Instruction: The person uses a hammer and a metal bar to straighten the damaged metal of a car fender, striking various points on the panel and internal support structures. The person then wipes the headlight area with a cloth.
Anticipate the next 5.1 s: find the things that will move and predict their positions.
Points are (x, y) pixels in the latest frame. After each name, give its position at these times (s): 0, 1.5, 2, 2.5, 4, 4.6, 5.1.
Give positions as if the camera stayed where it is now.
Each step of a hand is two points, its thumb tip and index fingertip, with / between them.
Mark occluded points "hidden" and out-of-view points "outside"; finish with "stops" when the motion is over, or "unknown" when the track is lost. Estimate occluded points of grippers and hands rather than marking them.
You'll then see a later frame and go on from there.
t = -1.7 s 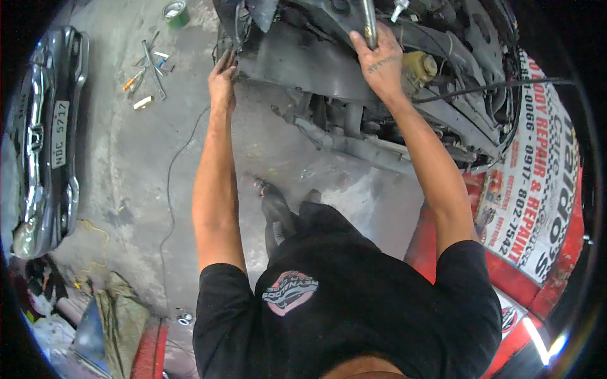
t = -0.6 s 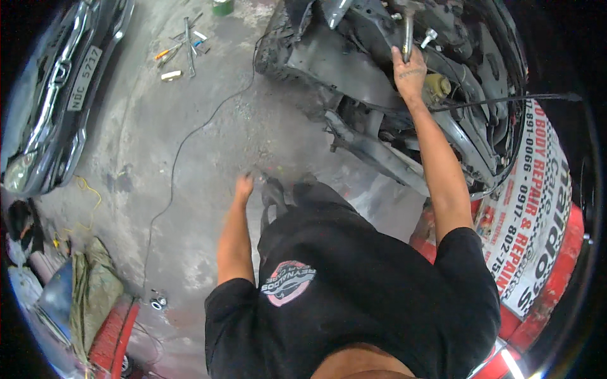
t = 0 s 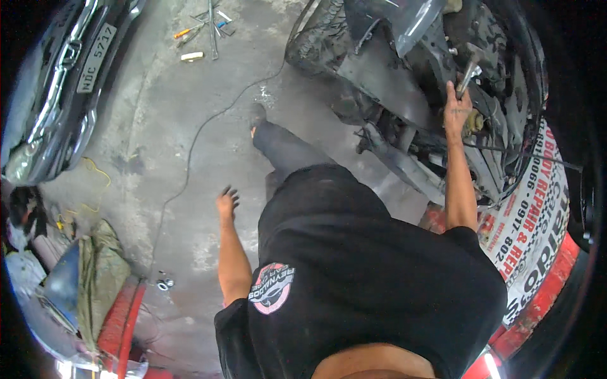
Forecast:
metal-handled hammer: (467, 78) (246, 84) (257, 47) outside (356, 41) (346, 40) (354, 40)
left hand: (230, 189)/(229, 182) outside outside (370, 5)/(366, 18) (365, 55)/(378, 64) (366, 56)/(378, 68) (363, 57)/(372, 64)
right hand: (450, 80)/(456, 85) (237, 84)/(236, 88) (248, 44)/(246, 51) outside (357, 23)/(351, 25) (351, 23)/(344, 24) (354, 23)/(349, 25)

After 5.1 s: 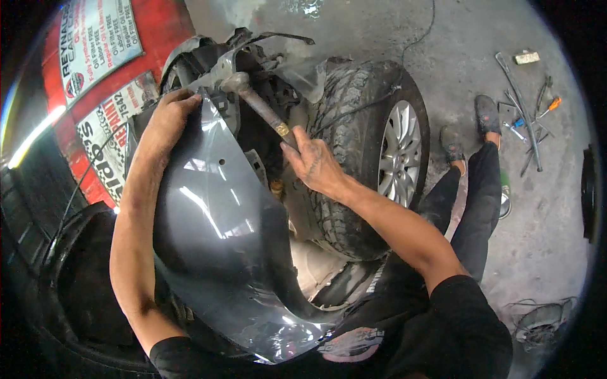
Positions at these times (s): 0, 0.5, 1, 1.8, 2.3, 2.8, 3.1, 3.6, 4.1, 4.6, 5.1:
metal-handled hammer: (268, 116) (267, 122) (340, 110) (281, 106) (278, 122) (385, 102) (525, 129) (509, 134) (518, 132) outside (191, 45)
left hand: (201, 92)/(206, 97) (202, 95)/(201, 92) (202, 94)/(201, 92) (202, 95)/(202, 93) (201, 98)/(202, 98) (210, 105)/(212, 105) (205, 101)/(211, 98) (211, 97)/(215, 91) (118, 165)/(116, 146) (144, 175)/(138, 168) (148, 175)/(143, 169)
right hand: (286, 145)/(295, 137) (286, 148)/(297, 141) (303, 136)/(315, 132) (293, 141)/(305, 136) (288, 151)/(300, 142) (392, 125)/(400, 118) (520, 140)/(522, 143) (512, 145)/(512, 147) (532, 151)/(535, 143) outside (178, 34)/(192, 33)

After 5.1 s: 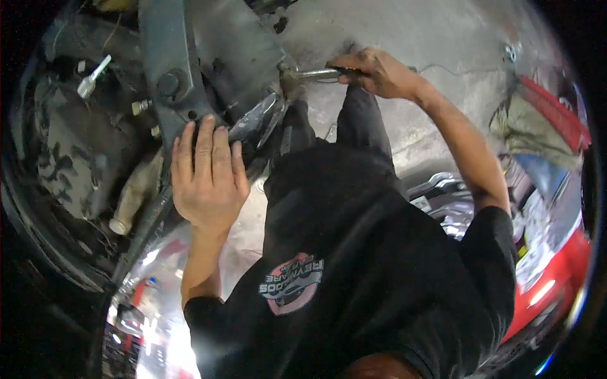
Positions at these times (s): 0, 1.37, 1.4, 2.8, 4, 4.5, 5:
metal-handled hammer: (324, 73) (284, 64) (291, 68) (315, 76) (394, 54) (412, 57) (373, 10)
left hand: (229, 140)/(221, 124) (172, 135)/(153, 129) (172, 134)/(153, 129) (170, 144)/(154, 137) (255, 131)/(250, 129) (271, 129)/(263, 117) (200, 188)/(196, 210)
right hand: (342, 80)/(333, 60) (287, 58)/(271, 61) (290, 58)/(273, 61) (330, 78)/(308, 63) (390, 53)/(383, 53) (405, 56)/(395, 53) (372, 14)/(360, 9)

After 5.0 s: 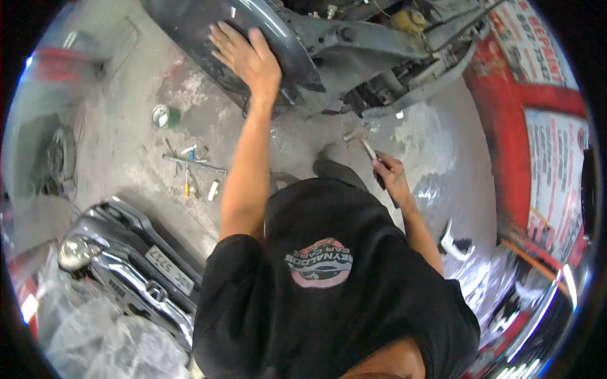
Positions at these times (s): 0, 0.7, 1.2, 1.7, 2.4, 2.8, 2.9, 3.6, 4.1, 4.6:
metal-handled hammer: (375, 161) (396, 113) (352, 105) (309, 122) (306, 110) (316, 120) (323, 127) (330, 149) (291, 165) (275, 174)
left hand: (262, 30)/(226, 23) (279, 59)/(242, 52) (293, 100)/(272, 85) (282, 130)/(276, 124) (321, 150)/(315, 149) (283, 127)/(256, 117) (274, 104)/(246, 91) (275, 102)/(248, 79) (267, 203)/(263, 200) (205, 208)/(206, 207)
right hand: (374, 160)/(372, 154) (397, 114)/(389, 108) (353, 97)/(344, 98) (307, 104)/(298, 108) (308, 113)/(297, 98) (320, 128)/(309, 111) (326, 137)/(314, 121) (337, 157)/(327, 142) (292, 172)/(288, 166) (276, 183)/(279, 173)

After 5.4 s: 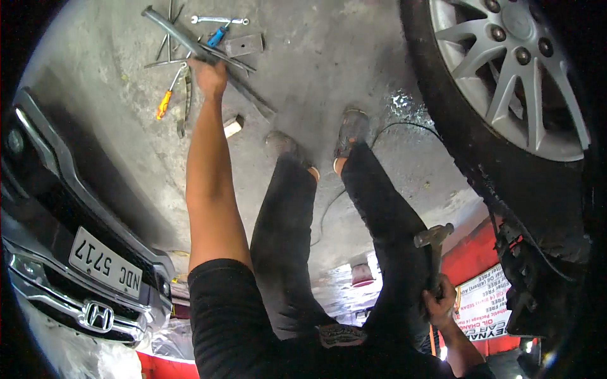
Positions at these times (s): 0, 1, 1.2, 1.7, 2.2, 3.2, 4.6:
metal-handled hammer: (434, 267) outside outside outside (476, 344) (505, 339) (532, 318)
long flat-ended metal bar: (209, 59) outside outside outside (459, 368) (508, 342) (516, 324)
left hand: (226, 58)/(197, 52) (320, 369)/(331, 351) outside/(351, 371) (372, 361)/(363, 354) (417, 355)/(412, 349) (480, 326)/(482, 319) (490, 306)/(485, 303)
right hand: (424, 293)/(431, 278) outside outside outside (471, 352)/(474, 340) (498, 347)/(501, 336) (528, 325)/(530, 313)

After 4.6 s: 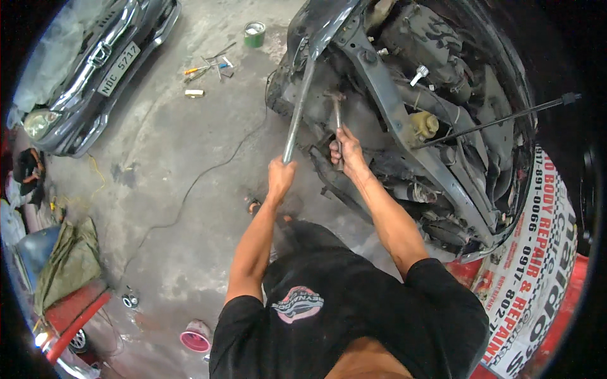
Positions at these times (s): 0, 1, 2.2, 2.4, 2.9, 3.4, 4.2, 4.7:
metal-handled hammer: (339, 126) (348, 123) (361, 123) (346, 126) (356, 122) (346, 129) (343, 124) (356, 129)
long flat-ended metal bar: (300, 106) (319, 103) (320, 101) (316, 103) (313, 100) (310, 103) (311, 97) (311, 96)
left hand: (291, 162)/(287, 166) (328, 158)/(323, 165) (323, 158)/(319, 162) (316, 161)/(311, 163) (311, 159)/(307, 161) (302, 160)/(297, 159) (294, 153)/(292, 153) (293, 150)/(289, 151)
right hand: (337, 127)/(332, 124) (349, 122)/(345, 115) (360, 123)/(359, 119) (347, 128)/(345, 122) (354, 127)/(350, 123) (344, 133)/(343, 127) (345, 125)/(342, 120) (353, 126)/(351, 124)

